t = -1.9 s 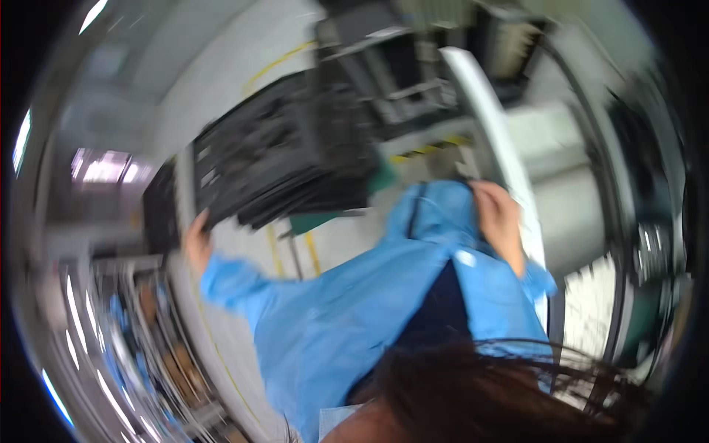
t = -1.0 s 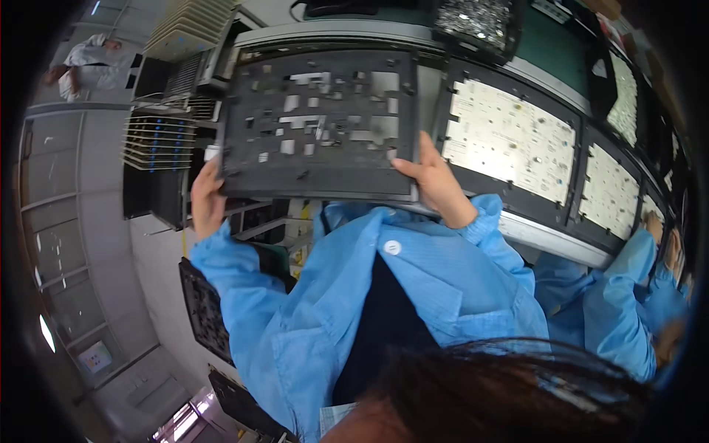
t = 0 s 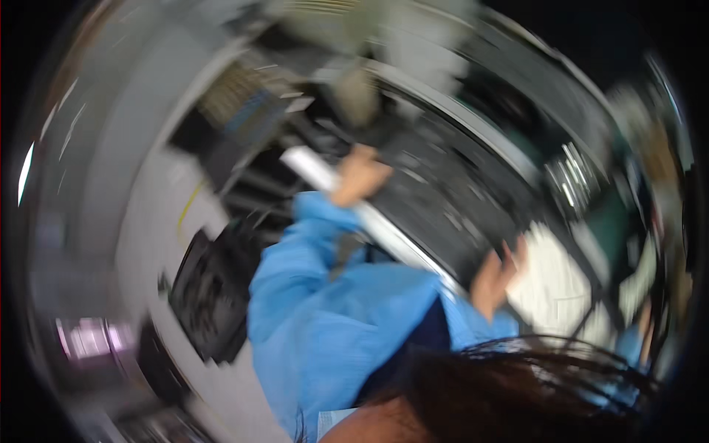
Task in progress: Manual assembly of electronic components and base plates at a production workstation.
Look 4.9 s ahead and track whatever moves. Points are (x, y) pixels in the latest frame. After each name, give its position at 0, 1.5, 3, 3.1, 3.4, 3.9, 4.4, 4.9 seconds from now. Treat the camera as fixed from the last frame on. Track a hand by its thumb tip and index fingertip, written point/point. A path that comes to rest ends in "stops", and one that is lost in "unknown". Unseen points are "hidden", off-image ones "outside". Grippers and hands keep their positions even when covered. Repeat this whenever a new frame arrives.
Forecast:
white circuit board: hidden (467, 128) (466, 200) (464, 200) (461, 199) (470, 204) stops
left hand: (378, 170)/(377, 163) (438, 190)/(432, 128) (427, 225)/(440, 212) (428, 228)/(439, 215) (432, 233)/(436, 222) (420, 197)/(434, 188) (391, 184)/(399, 184) (407, 172)/(410, 169)
right hand: (496, 255)/(521, 241) (505, 170)/(514, 135) (532, 235)/(534, 231) (532, 234)/(534, 231) (527, 225)/(530, 222) (458, 250)/(462, 233) (444, 231)/(452, 219) (451, 227)/(454, 219)

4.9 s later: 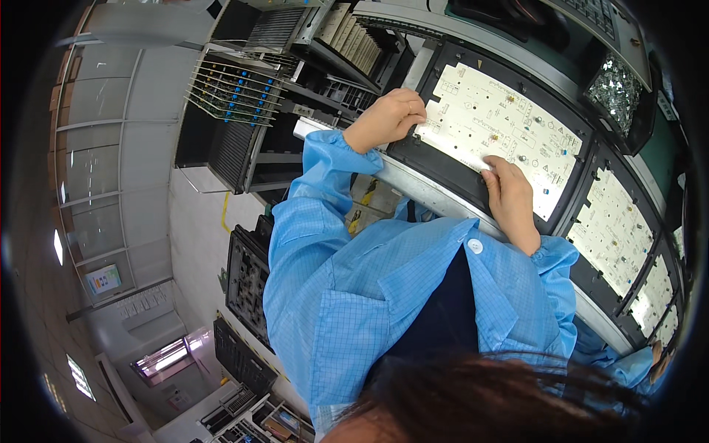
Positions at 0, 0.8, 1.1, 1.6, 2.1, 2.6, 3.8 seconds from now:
left hand: (422, 117)/(425, 113) (461, 59)/(461, 51) (457, 64)/(460, 59) (474, 97)/(497, 80) (464, 70)/(483, 44) (431, 68)/(428, 57) (428, 76)/(441, 75)
right hand: (488, 171)/(489, 160) (490, 169)/(491, 160) (494, 168)/(494, 162) (526, 97)/(525, 88) (595, 148)/(599, 141) (610, 129)/(614, 132) (583, 64)/(581, 59)

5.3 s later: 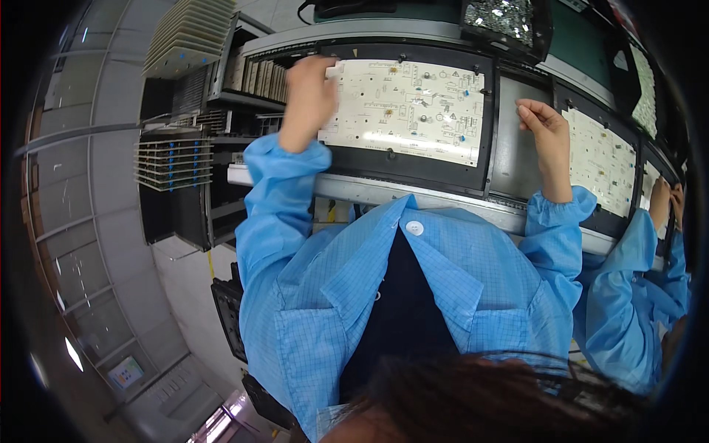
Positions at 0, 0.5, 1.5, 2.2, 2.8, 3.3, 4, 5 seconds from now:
small metal components: (518, 104) (509, 104) (503, 103) (485, 85) (480, 67) (481, 68) (476, 70) (473, 72)
left hand: (337, 82)/(336, 61) (423, 98)/(438, 87) (463, 73)/(461, 68) (447, 106)/(445, 97) (416, 78)/(419, 73) (391, 67)/(393, 61) (424, 65)/(424, 60) (403, 69)/(405, 66)
right hand: (517, 108)/(515, 101) (511, 107)/(508, 100) (505, 106)/(504, 99) (491, 86)/(492, 79) (483, 75)/(485, 59) (484, 73)/(488, 59) (479, 72)/(483, 63) (480, 73)/(478, 67)

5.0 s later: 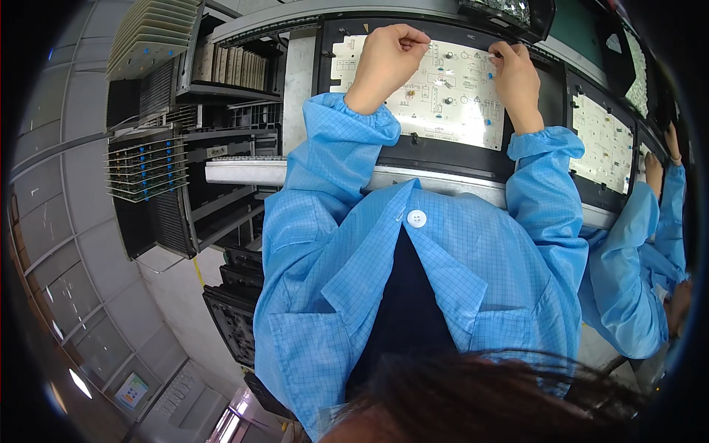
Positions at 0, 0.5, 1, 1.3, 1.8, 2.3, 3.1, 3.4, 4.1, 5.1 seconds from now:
small metal components: (491, 53) (496, 54) (502, 55) (499, 57) (497, 56) (469, 103) (506, 90) (517, 82) (506, 58) hidden
left hand: (424, 45)/(424, 42) (419, 44)/(419, 40) (418, 47)/(417, 41) (412, 45)/(413, 41) (414, 53)/(408, 32) (463, 53)/(468, 50) (483, 57)/(481, 57) (487, 58)/(484, 52) (446, 87)/(453, 82) (463, 87)/(467, 83)
right hand: (498, 54)/(495, 48) (481, 36)/(479, 33) (508, 58)/(508, 53) (502, 62)/(503, 56) (502, 61)/(502, 51) (478, 102)/(479, 99) (511, 91)/(510, 88) (519, 86)/(516, 81) (504, 60)/(514, 50) (506, 67)/(506, 62)

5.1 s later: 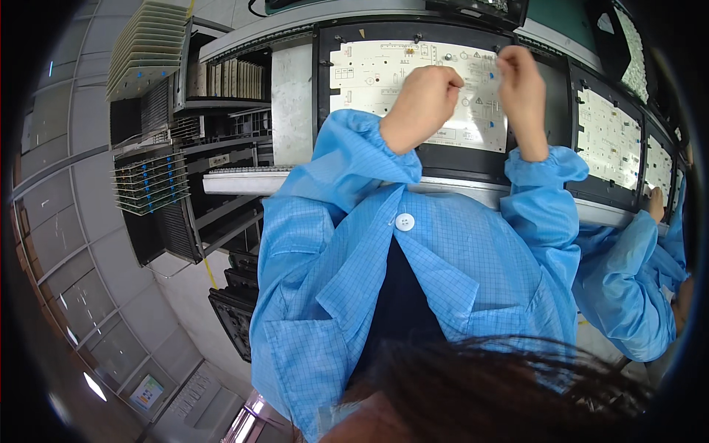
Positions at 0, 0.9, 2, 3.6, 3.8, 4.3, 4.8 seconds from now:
black carrier tray with cutouts: (417, 99) (417, 99) (417, 99) (417, 99) (417, 99) (445, 105) (445, 98)
white circuit board: (417, 93) (417, 93) (417, 93) (417, 93) (417, 93) (447, 100) (448, 93)
small metal components: hidden (524, 93) (509, 78) hidden hidden hidden hidden
left hand: (454, 88)/(459, 83) (486, 111)/(489, 106) (445, 82)/(447, 80) (496, 108)/(504, 94) (351, 90)/(355, 66) (334, 104)/(341, 84) (332, 107)/(345, 83)
right hand: (501, 62)/(500, 57) (527, 96)/(527, 91) (517, 84)/(515, 70) outside (519, 38)/(517, 34) (544, 119)/(542, 114) (537, 114)/(539, 109)

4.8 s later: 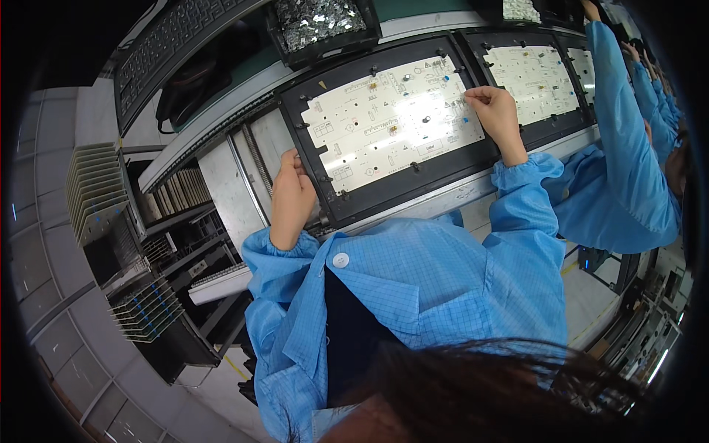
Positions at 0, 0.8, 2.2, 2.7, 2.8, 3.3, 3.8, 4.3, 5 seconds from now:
black carrier tray with cutouts: (390, 124) (378, 114) (472, 101) stops
white circuit board: (390, 119) (377, 110) (469, 96) stops
black carrier tray with cutouts: hidden hidden (332, 419) (333, 422) (334, 423) (292, 417) (279, 246) (280, 240) (278, 236)
small white connector: hidden hidden hidden hidden hidden outside (526, 37) (503, 66) (494, 65)
left hand: (299, 176)/(300, 150) (291, 166)/(292, 140) (331, 398)/(331, 404) (356, 417)/(353, 424) (369, 430)/(366, 437) outside (269, 356)/(255, 340) (263, 343)/(245, 330) (265, 339)/(254, 324)
right hand: (470, 97)/(469, 93) (470, 111)/(470, 97) (374, 193)/(360, 187) (535, 6)/(538, 1) (533, 4)/outside outside (532, 34)/(522, 32) (504, 60)/(496, 62) (495, 68)/(494, 68)

